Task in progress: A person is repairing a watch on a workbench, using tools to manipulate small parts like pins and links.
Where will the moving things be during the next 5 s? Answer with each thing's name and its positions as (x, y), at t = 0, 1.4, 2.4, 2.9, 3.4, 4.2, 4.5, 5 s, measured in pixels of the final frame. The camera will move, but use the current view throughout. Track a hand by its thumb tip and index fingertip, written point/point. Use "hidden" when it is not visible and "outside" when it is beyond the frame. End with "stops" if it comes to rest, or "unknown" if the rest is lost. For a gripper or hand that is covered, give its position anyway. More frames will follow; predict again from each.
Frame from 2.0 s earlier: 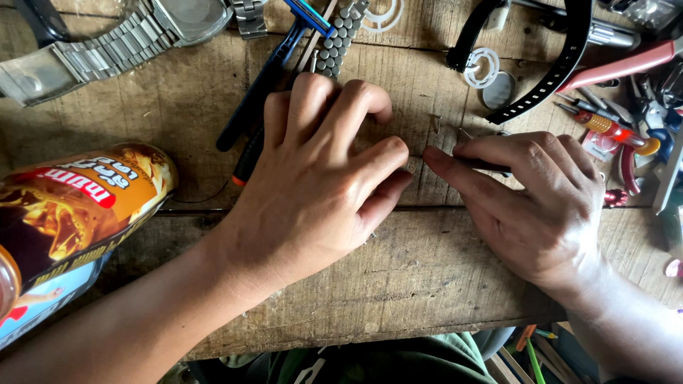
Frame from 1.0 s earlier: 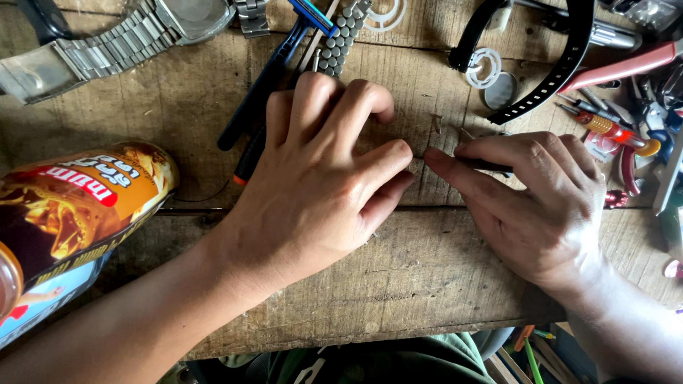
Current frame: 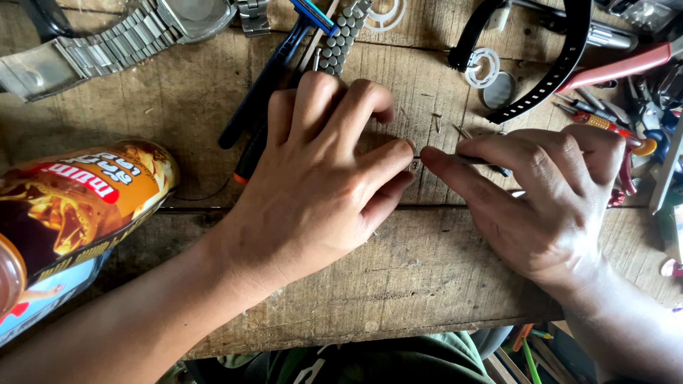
metal tweezers: (470, 160) (491, 178) (499, 182) (499, 176) (528, 179) (525, 182) stops
left hand: (402, 176)/(385, 158) (428, 205)/(396, 147) (416, 177)/(390, 182) (413, 175)/(394, 176) (414, 174)/(406, 173) (420, 178)/(405, 179) (417, 182)/(410, 170) (409, 182)/(422, 157)
right hand: (434, 146)/(435, 153) (456, 171)/(446, 166) (455, 172)/(436, 172) (454, 171)/(438, 168) (465, 176)/(442, 166) (464, 181)/(441, 166) (465, 183)/(444, 167) (460, 179)/(448, 173)

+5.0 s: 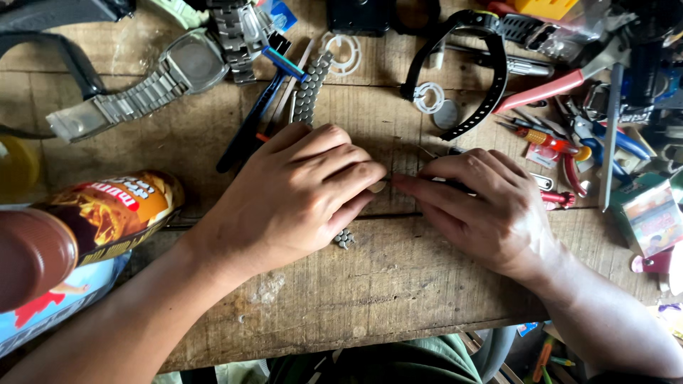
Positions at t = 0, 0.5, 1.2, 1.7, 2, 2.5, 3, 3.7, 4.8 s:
metal tweezers: (446, 182) (440, 184) (434, 184) (438, 184) (489, 148) (478, 142) stops
small black precision screwdriver: (438, 158) (438, 158) (438, 158) (438, 158) (438, 158) (438, 158) (447, 171) (415, 191) (415, 193)
left hand: (371, 192)/(377, 171) (369, 199)/(363, 181) (364, 189)/(360, 189) (362, 189)/(354, 194) (367, 192)/(364, 185) (369, 190)/(360, 185) (367, 192)/(362, 181) (355, 194)/(344, 195) (355, 185)/(343, 194)
right hand: (413, 187)/(401, 182) (410, 186)/(397, 182) (406, 186)/(395, 184) (410, 180)/(397, 178) (473, 135)/(473, 132) (478, 153)/(474, 141) (436, 169)/(444, 163) (398, 196)/(400, 191) (400, 192)/(401, 186)

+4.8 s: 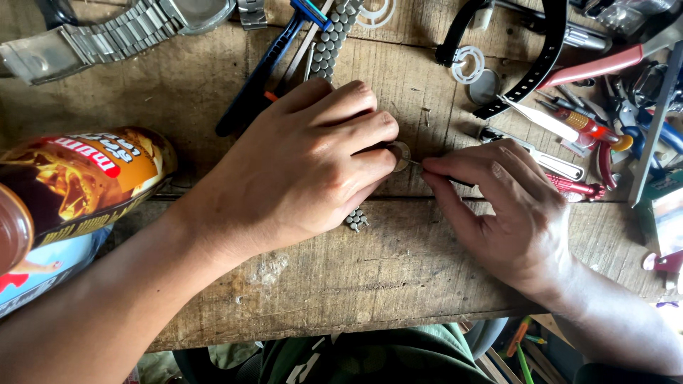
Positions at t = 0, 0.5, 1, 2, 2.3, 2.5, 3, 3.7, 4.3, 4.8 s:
left hand: (381, 160)/(366, 169) (384, 163)/(376, 158) (386, 162)/(372, 166) stops

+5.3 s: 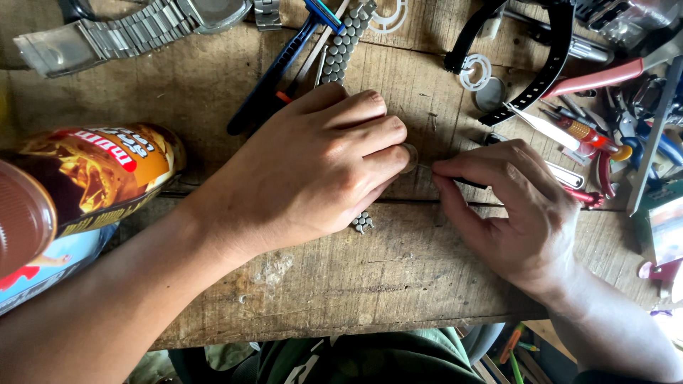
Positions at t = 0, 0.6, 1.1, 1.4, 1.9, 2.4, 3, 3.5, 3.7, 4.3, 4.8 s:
left hand: (386, 172)/(385, 165) (392, 162)/(380, 172) (392, 162)/(380, 169) (391, 163)/(382, 168) (391, 165)/(383, 167) (389, 163)/(380, 168) (391, 163)/(383, 165) (389, 162)/(380, 170) (391, 164)/(380, 171) (388, 166)/(381, 169) (411, 184)/(396, 154)
right hand: (444, 171)/(442, 166) (442, 168)/(442, 167) (440, 169)/(440, 167) (441, 168)/(441, 166) (441, 168)/(441, 166) (441, 168)/(441, 166) (443, 167)/(441, 162) (442, 167)/(441, 162) (444, 169)/(442, 167) (446, 171)/(445, 168) (453, 174)/(455, 173)

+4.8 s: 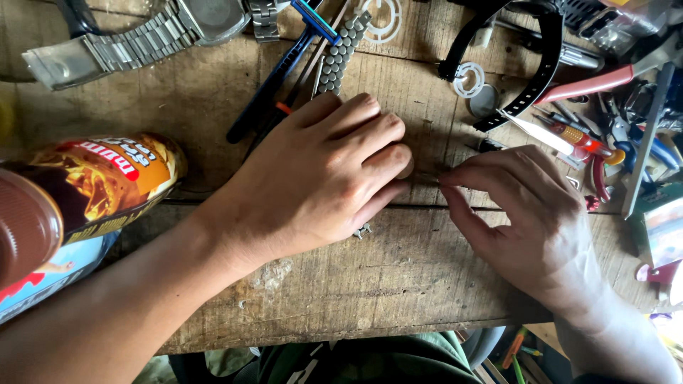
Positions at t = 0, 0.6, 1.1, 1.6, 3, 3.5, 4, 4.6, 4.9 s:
metal tweezers: (541, 133) (546, 133) (538, 169) (460, 174) (494, 170) (500, 172) stops
small black precision screwdriver: (454, 182) (450, 158) stops
small round watch movement with gold dial: (407, 167) (406, 163) (408, 160) (402, 155) (421, 152) stops
left hand: (406, 188)/(390, 159) (403, 176)/(390, 155) (396, 173)/(390, 151) (392, 162)/(378, 161) (416, 159)/(407, 155) (419, 161)/(416, 149) (421, 161)/(418, 149) (422, 160)/(414, 153) (422, 159)/(414, 146)
right hand: (447, 179)/(449, 178) (525, 125)/(534, 113) (518, 162)/(535, 131) (445, 175)/(442, 171) (454, 181)/(446, 167) stops

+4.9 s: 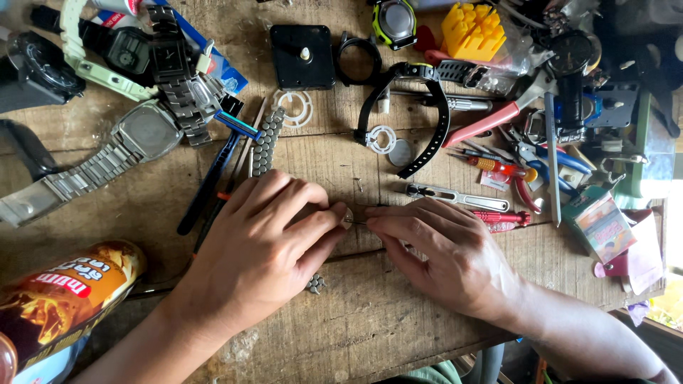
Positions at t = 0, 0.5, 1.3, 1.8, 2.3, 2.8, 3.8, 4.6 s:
metal tweezers: (406, 228) (405, 227) (396, 221) (391, 220) (391, 221) (389, 222) (416, 231) (385, 215)
left hand: (345, 223)/(335, 214) (342, 224)/(336, 211) (336, 230)/(321, 220) (335, 227)/(318, 218) (333, 225)/(314, 220) (334, 227)/(315, 219) (331, 230)/(318, 222) (332, 224)/(314, 222)
right hand: (383, 234)/(373, 224) (382, 233)/(370, 224) (377, 229)/(369, 224) (373, 225)/(364, 224) (375, 225)/(363, 223) (374, 225)/(362, 225) (391, 223)/(384, 220) (382, 213)/(365, 217)

